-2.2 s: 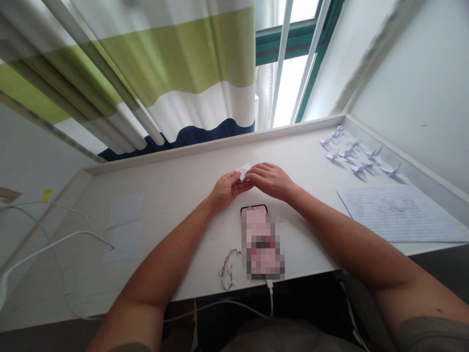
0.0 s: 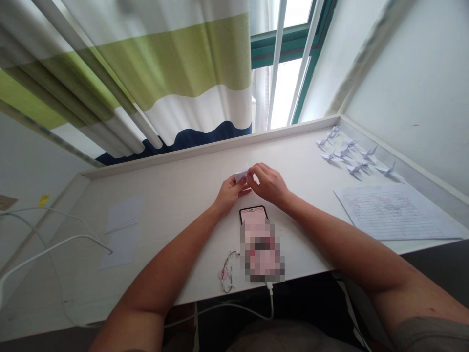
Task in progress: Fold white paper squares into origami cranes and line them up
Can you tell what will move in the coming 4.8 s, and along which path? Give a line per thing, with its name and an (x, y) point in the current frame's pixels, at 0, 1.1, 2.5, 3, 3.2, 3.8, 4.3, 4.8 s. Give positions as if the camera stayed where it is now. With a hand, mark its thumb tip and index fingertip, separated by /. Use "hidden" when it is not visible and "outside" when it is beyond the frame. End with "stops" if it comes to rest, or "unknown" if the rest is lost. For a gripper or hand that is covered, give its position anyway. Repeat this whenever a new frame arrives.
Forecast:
right hand: (250, 174)/(246, 178) (247, 174)/(244, 178) (250, 175)/(247, 164) (247, 175)/(248, 169) (248, 176)/(247, 174) (251, 175)/(251, 179) (251, 173)/(246, 172) (246, 175)/(246, 175)

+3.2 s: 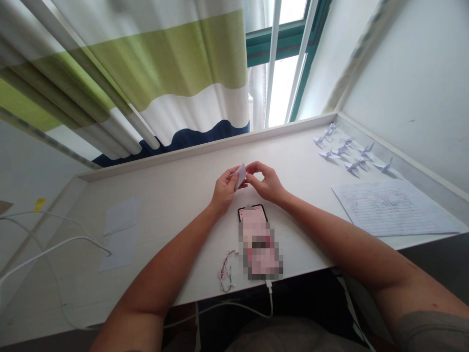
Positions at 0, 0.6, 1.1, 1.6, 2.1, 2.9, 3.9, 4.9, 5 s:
partly folded white origami paper: (241, 175) (244, 177) (246, 180) (243, 182) (247, 182) (239, 175) (239, 178) (246, 185) (247, 186)
left hand: (240, 171)/(242, 168) (244, 175)/(246, 170) (246, 178)/(248, 179) (245, 176)/(246, 179) (248, 179)/(247, 181) (244, 179)/(239, 167) (241, 183)/(240, 178) (251, 182)/(247, 180) (251, 180)/(246, 182)
right hand: (246, 175)/(245, 173) (249, 174)/(249, 178) (249, 172)/(243, 172) (243, 174)/(244, 174) (246, 169)/(249, 177) (244, 180)/(244, 179) (247, 184)/(239, 186) (245, 171)/(249, 177) (245, 172)/(248, 177)

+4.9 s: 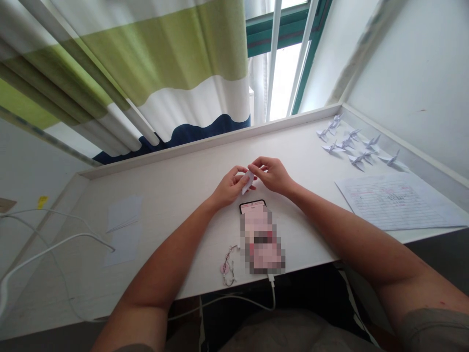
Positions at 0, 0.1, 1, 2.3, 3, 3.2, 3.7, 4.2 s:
left hand: (253, 177)/(249, 175) (252, 175)/(247, 177) (249, 176)/(247, 178) (251, 178)/(246, 180) (243, 180)/(242, 182) (244, 180)/(242, 184) (246, 177)/(245, 181) (245, 176)/(245, 177)
right hand: (246, 166)/(250, 172) (246, 167)/(250, 172) (250, 178)/(243, 181) (245, 176)/(244, 176) (248, 177)/(246, 176) (248, 178)/(248, 180) (246, 177)/(247, 182) (245, 174)/(247, 178)

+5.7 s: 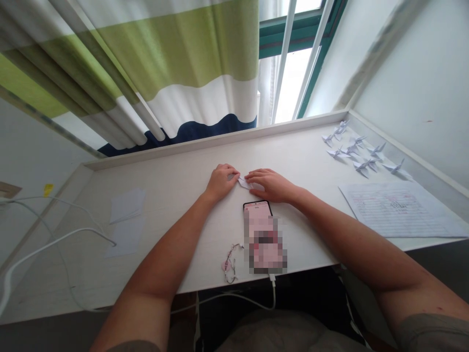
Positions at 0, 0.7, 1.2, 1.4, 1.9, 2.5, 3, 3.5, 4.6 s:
partly folded white origami paper: (245, 182) (245, 179) (250, 171) (250, 171) (252, 173) (254, 173) (253, 174) (255, 170) (250, 173)
left hand: (238, 175)/(241, 176) (244, 177)/(238, 180) (253, 174)/(244, 171) (254, 168)/(249, 172) (256, 169)/(249, 174) (262, 177)/(257, 178) (260, 176)/(260, 177) (250, 160)/(258, 175) (257, 174)/(247, 180)
right hand: (250, 192)/(243, 187) (250, 182)/(243, 182) (250, 171)/(250, 173) (251, 167)/(252, 173) (251, 167)/(254, 171) (254, 165)/(258, 174) (254, 164)/(254, 173) (259, 155)/(256, 165) (252, 164)/(255, 176)

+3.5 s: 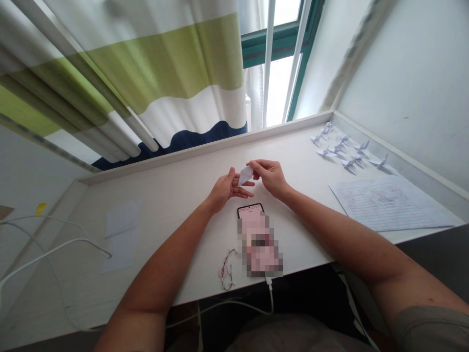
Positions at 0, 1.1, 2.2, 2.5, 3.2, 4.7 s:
partly folded white origami paper: (245, 175) (241, 178) (240, 175) (237, 176) (238, 174) (241, 186)
left hand: (240, 166)/(250, 179) (248, 179)/(239, 185) (242, 174)/(237, 175) (238, 171)/(229, 167) (245, 177)/(231, 170) (240, 189)/(238, 193)
right hand: (248, 161)/(247, 170) (242, 170)/(246, 181) (242, 174)/(247, 180) (238, 182)/(245, 188) (240, 174)/(245, 183) (244, 187)/(243, 191)

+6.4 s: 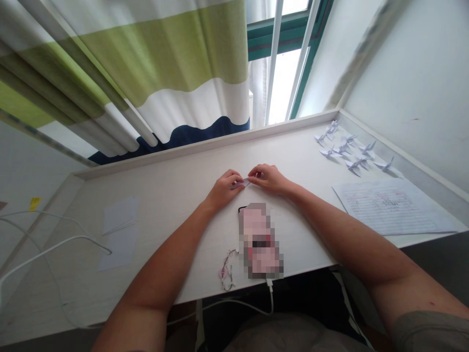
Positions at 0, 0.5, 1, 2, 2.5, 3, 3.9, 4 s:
left hand: (243, 186)/(244, 185) (245, 176)/(239, 177) (247, 175)/(242, 178) (247, 177)/(242, 177) (242, 184)/(241, 183) stops
right hand: (247, 179)/(249, 180) (245, 172)/(248, 167) (244, 173)/(245, 171) (243, 174)/(245, 176) (252, 180)/(253, 183) (246, 189)/(245, 193) (246, 183)/(246, 186) (246, 182)/(246, 185)

